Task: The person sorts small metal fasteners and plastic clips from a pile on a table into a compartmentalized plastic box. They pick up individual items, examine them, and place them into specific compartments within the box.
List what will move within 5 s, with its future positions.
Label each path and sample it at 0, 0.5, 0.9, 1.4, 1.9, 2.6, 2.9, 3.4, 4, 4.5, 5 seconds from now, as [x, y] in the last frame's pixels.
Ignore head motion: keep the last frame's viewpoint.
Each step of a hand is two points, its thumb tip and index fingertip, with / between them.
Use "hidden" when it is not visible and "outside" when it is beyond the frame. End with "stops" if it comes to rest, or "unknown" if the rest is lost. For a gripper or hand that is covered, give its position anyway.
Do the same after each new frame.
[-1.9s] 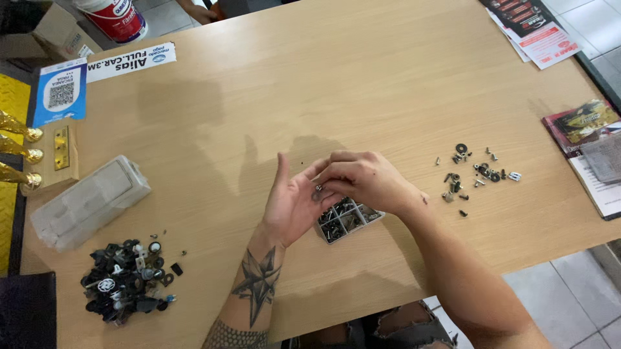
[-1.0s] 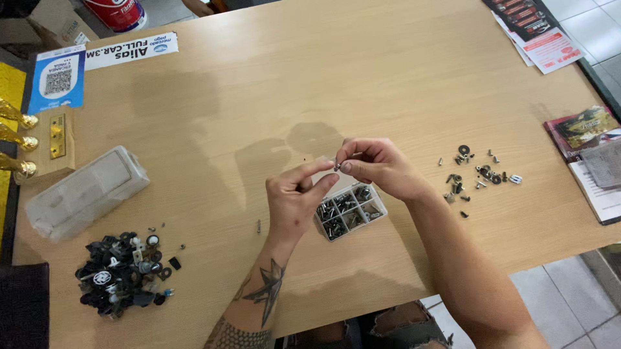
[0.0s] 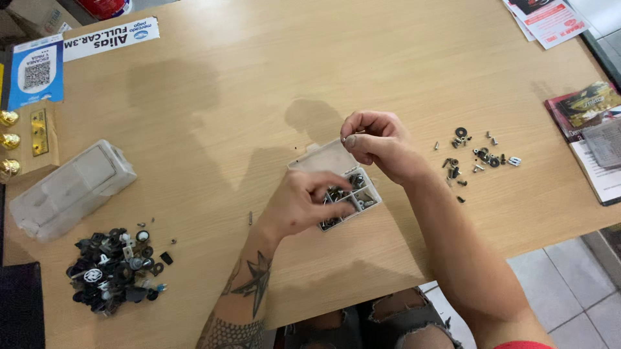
flat metal washer: hidden hidden [279, 171] [284, 171] [306, 178] [310, 181] hidden hidden hidden hidden [298, 175]
small silver screw: [343, 140] [337, 168] hidden hidden hidden hidden hidden hidden hidden hidden hidden
small silver screw: hidden hidden hidden hidden [305, 166] [314, 157] [317, 152] [318, 153] [318, 156] [334, 172] hidden
left hand: [350, 207]/[348, 193] [305, 148]/[313, 157] [284, 157]/[279, 137] [286, 150]/[283, 132] [261, 138]/[305, 134] [298, 149]/[317, 135] [317, 157]/[317, 150] [317, 158]/[315, 151] [316, 159]/[316, 150] [294, 146]/[296, 141] [237, 138]/[299, 124]
right hand: [347, 145]/[345, 137] [336, 171]/[334, 163] [345, 175]/[344, 169] [344, 177]/[345, 174] [321, 168]/[316, 162] [316, 171]/[319, 168] [323, 156]/[325, 152] [319, 155]/[317, 152] [322, 154]/[316, 154] [335, 164]/[335, 163] [333, 168]/[333, 166]

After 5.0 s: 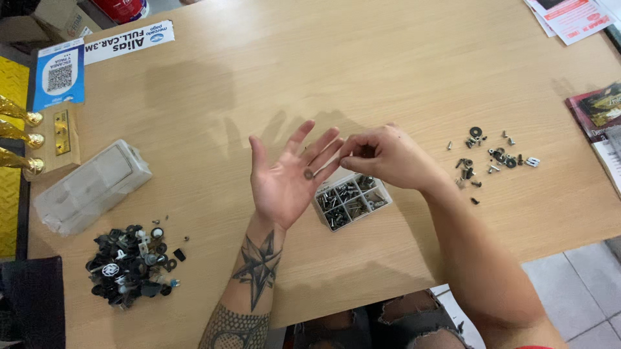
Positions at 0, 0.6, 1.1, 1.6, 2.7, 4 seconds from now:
flat metal washer: [309, 174] [364, 163] [410, 153] stops
few thin screws: hidden hidden [299, 161] [305, 165] [307, 171] [311, 171]
left hand: [248, 138]/[310, 124] [252, 140]/[308, 126] [254, 138]/[300, 140] [279, 137]/[310, 143] [304, 143]/[312, 145] [306, 144]/[316, 146]
right hand: [343, 168]/[343, 166] [332, 163]/[334, 160] [460, 134]/[456, 130] [539, 160]/[529, 156] [495, 161]/[495, 158] [493, 153]/[476, 160]

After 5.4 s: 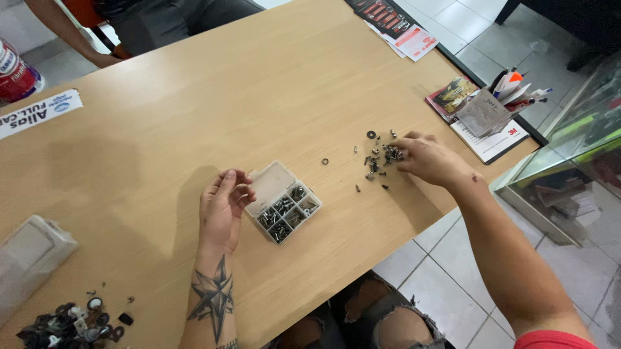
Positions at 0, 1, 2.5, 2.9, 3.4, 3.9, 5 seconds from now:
right hand: [400, 164]/[393, 149] [385, 158]/[381, 151] [387, 161]/[384, 157] [388, 160]/[383, 158] [388, 160]/[383, 159] [396, 157]/[388, 150] [389, 162]/[388, 156]

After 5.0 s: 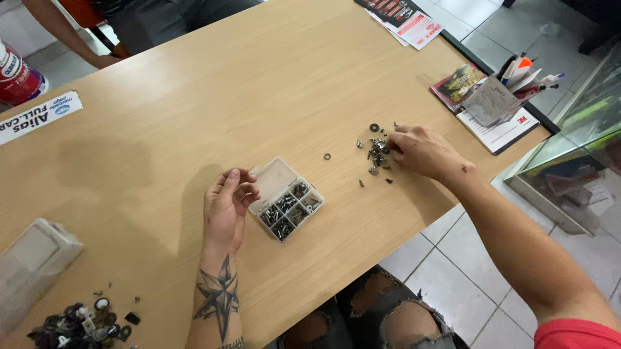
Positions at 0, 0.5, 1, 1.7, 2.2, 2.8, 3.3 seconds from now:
right hand: [394, 154]/[392, 148] [383, 163]/[375, 159] [382, 159]/[380, 156] [378, 157]/[372, 158] [378, 156]/[379, 156] [376, 152]/[377, 149] [332, 147]/[331, 145]

